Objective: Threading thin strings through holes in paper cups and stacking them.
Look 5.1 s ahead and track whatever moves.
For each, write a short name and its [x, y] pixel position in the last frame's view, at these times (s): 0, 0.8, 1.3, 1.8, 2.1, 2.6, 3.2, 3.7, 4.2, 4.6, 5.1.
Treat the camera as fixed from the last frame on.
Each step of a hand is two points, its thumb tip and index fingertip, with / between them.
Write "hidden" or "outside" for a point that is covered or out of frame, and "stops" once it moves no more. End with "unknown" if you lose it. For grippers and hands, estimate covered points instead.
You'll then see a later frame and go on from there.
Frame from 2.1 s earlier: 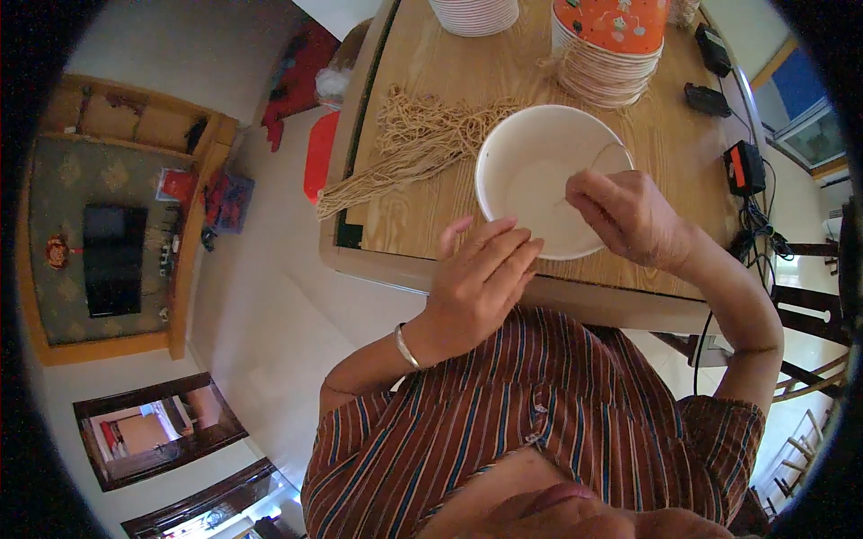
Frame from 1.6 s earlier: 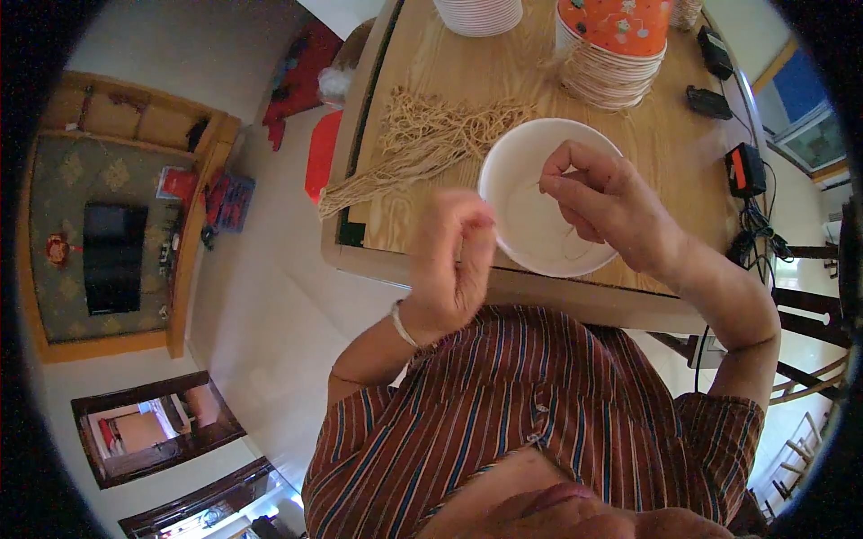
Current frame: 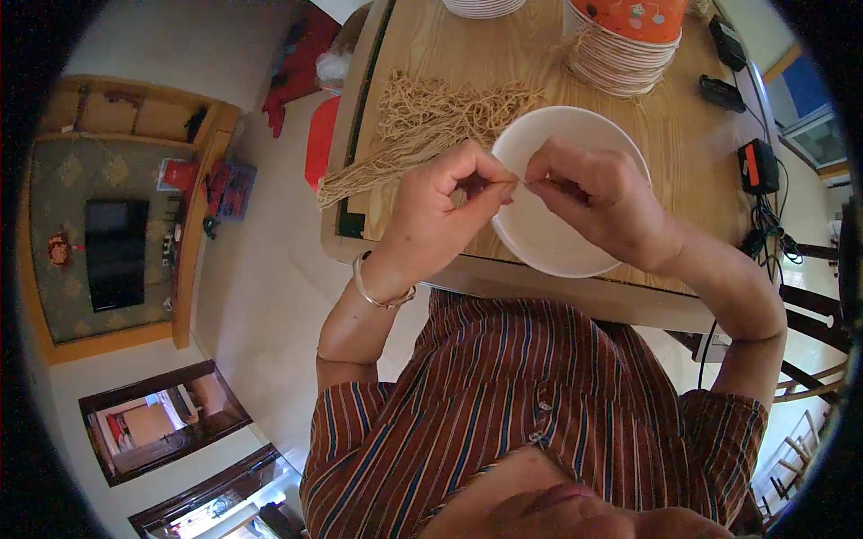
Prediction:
orange paper cup with white interior: [569, 191] [567, 192] [569, 194] [570, 195] [571, 195] [570, 195] [571, 194] [573, 190] [572, 178] [579, 177] [583, 180]
thin tan string: [526, 182] [550, 208] [635, 180] [629, 180] [628, 180] [623, 181] [620, 182] [612, 178] [594, 157] [610, 169] [519, 173]
left hand: [505, 189]/[503, 186] [497, 179]/[497, 172] [467, 193]/[467, 179] [479, 209]/[480, 192] [480, 209]/[479, 193] [481, 211]/[481, 198] [476, 207]/[476, 199] [476, 192]/[477, 181] [503, 167]/[508, 156] [519, 165]/[525, 157] [506, 203]/[511, 187]
right hand: [542, 194]/[543, 178] [522, 182]/[524, 188] [515, 197]/[521, 205] [508, 197]/[514, 206] [506, 196]/[511, 206] [505, 202]/[503, 206] [497, 202]/[503, 209] [514, 210]/[517, 207] [533, 231]/[505, 191] [535, 219]/[524, 194] [524, 197]/[541, 214]

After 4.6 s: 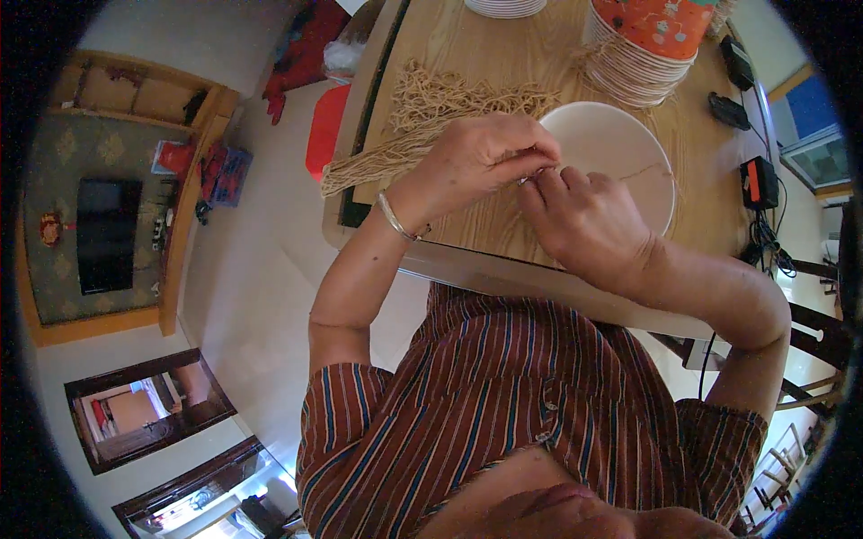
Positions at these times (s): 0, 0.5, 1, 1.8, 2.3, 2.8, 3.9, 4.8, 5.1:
thin tan string: [628, 175] [540, 172] [584, 172] [650, 176] [644, 174] [644, 174] [650, 168] [634, 160] [629, 160]
left hand: [541, 164]/[548, 156] [526, 200]/[534, 184] [537, 229]/[552, 216] [517, 191]/[513, 186] [519, 188]/[517, 182] [514, 192]/[519, 179] [519, 193]/[520, 183] stops
right hand: [551, 219]/[542, 193] [542, 196]/[558, 214] [538, 190]/[555, 213] [535, 201]/[535, 197] [538, 195]/[542, 185] [536, 190]/[542, 180] [539, 192]/[540, 191] [553, 197]/[556, 186] [549, 203]/[549, 188]

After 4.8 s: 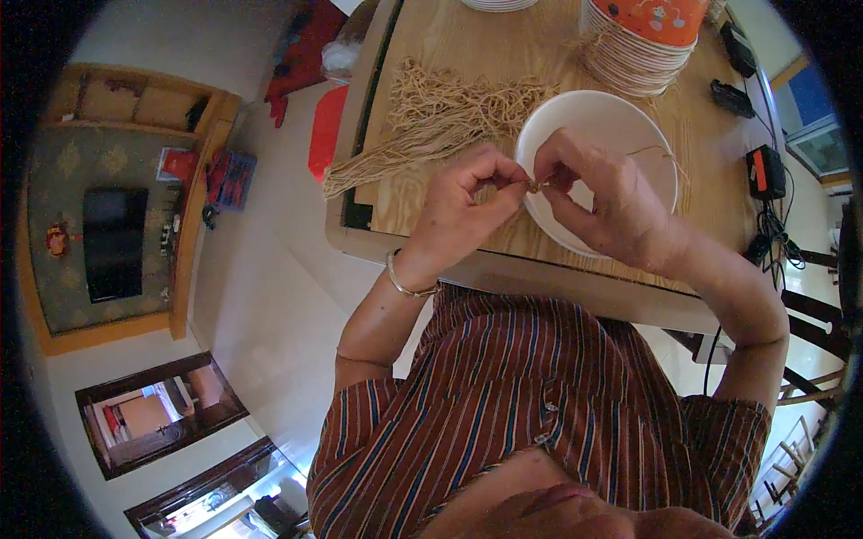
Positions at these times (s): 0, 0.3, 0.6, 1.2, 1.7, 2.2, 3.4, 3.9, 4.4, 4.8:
thin tan string: [635, 151] [630, 151] [629, 153] [625, 151] [647, 149] [541, 197] [653, 161] [545, 192] [653, 160] [654, 162]
right hand: [552, 191]/[554, 180] [549, 197]/[548, 182] [552, 196]/[546, 179] [556, 209]/[547, 182] [549, 194]/[547, 185] [549, 194]/[555, 202] [549, 190]/[551, 195] [551, 185]/[560, 198] [549, 196]/[547, 183] [547, 178]/[554, 191]

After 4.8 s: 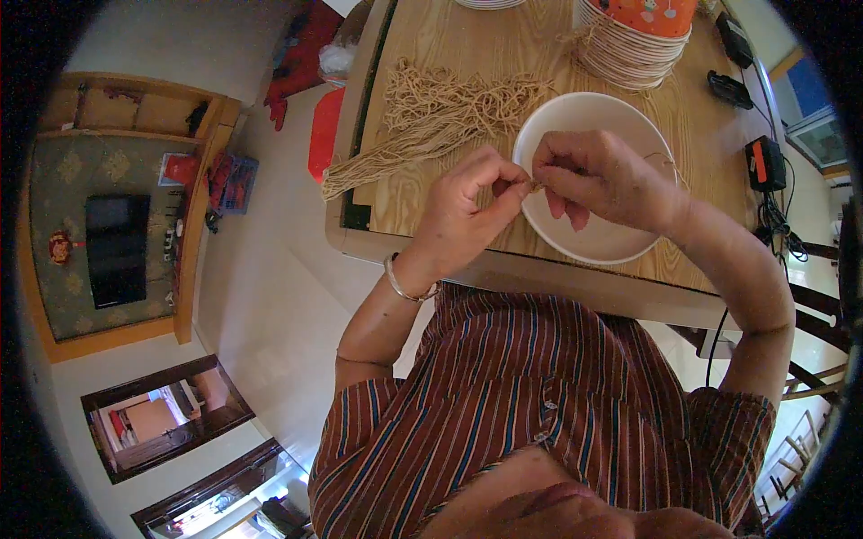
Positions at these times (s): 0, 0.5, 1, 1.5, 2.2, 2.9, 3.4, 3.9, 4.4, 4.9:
thin tan string: [650, 156] [552, 188] [654, 157] [654, 157] [650, 155] [649, 154] [650, 155] stops
right hand: [542, 176]/[548, 188] [547, 171]/[550, 193] [549, 195]/[543, 183] [556, 187]/[544, 174] [553, 187]/[542, 162] [552, 193]/[543, 171] [549, 183]/[552, 175] [548, 177]/[551, 177] [547, 176]/[549, 176] [540, 178]/[544, 175]

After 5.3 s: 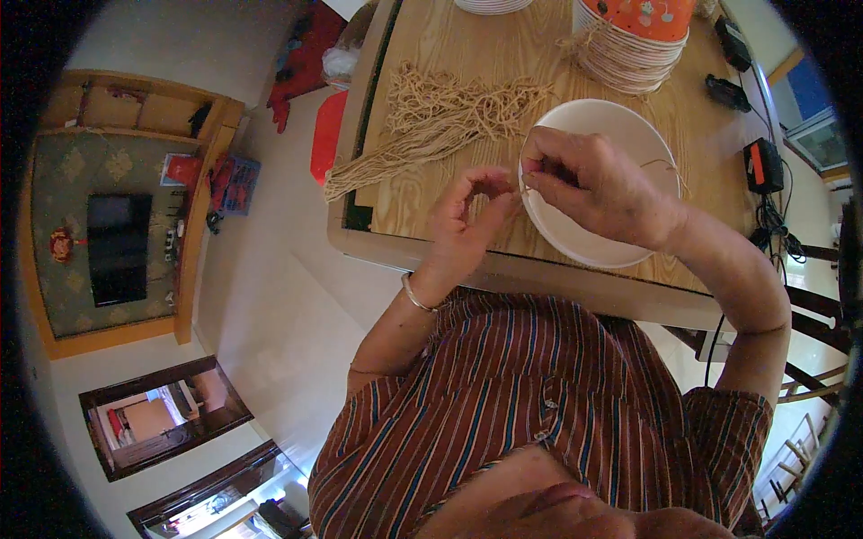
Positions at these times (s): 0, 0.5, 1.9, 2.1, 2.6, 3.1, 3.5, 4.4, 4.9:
orange paper cup with white interior: [600, 183] [598, 183] [600, 213] [603, 215] [595, 221] [603, 225] [602, 234] [605, 226] [589, 185]
thin tan string: [649, 163] [647, 164] [524, 185] [530, 185] [614, 152] [627, 141] [662, 158] [674, 261] [665, 205]
left hand: [505, 198]/[503, 185] [516, 204]/[509, 194] [507, 194]/[506, 181] [501, 181]/[494, 161] [528, 181]/[523, 175] [530, 173]/[523, 168] [527, 176]/[522, 172] [530, 189]/[520, 193] [502, 161]/[494, 160]
right hand: [533, 183]/[541, 175] [526, 185]/[520, 168] [534, 178]/[521, 170] [539, 173]/[530, 163] [632, 156]/[621, 137] [630, 139]/[634, 146] [643, 155]/[649, 159] [674, 233]/[675, 230] [664, 188]/[662, 177]

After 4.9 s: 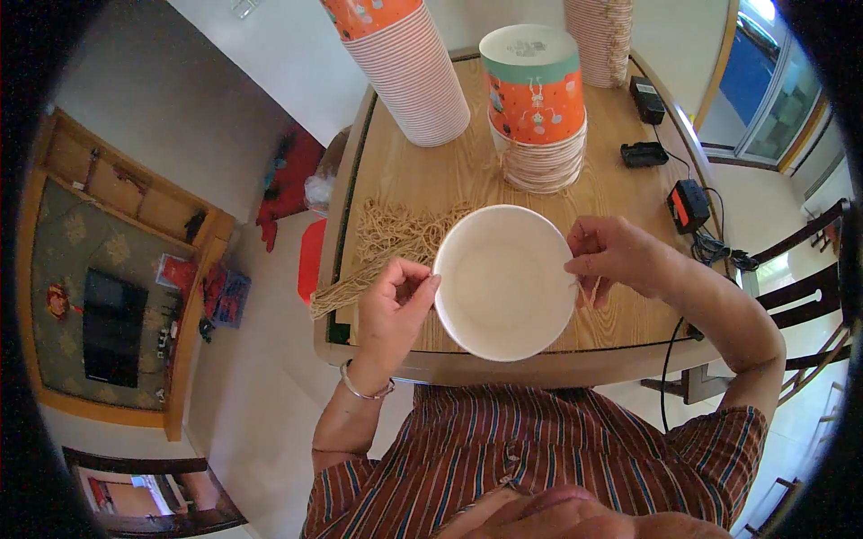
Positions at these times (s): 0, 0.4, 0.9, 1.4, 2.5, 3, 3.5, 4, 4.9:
orange paper cup with white interior: [504, 283] [442, 173] outside outside [533, 43] [539, 58] [546, 75] [546, 86] [547, 89]
thin tan string: [572, 282] hidden hidden hidden [528, 83] [545, 116] [546, 139] [547, 153] hidden
left hand: [435, 278]/[429, 278] [359, 192]/[348, 186] outside [467, 15]/[465, 6] [484, 78]/[485, 68] [490, 94]/[491, 86] [496, 117]/[500, 108] [501, 134]/[506, 124] [504, 143]/[508, 133]
right hand: [570, 268]/[570, 259] [524, 147]/[522, 144] outside outside [572, 46]/[568, 27] [575, 51]/[573, 33] [589, 68]/[579, 50] [589, 73]/[576, 56] [584, 77]/[573, 63]

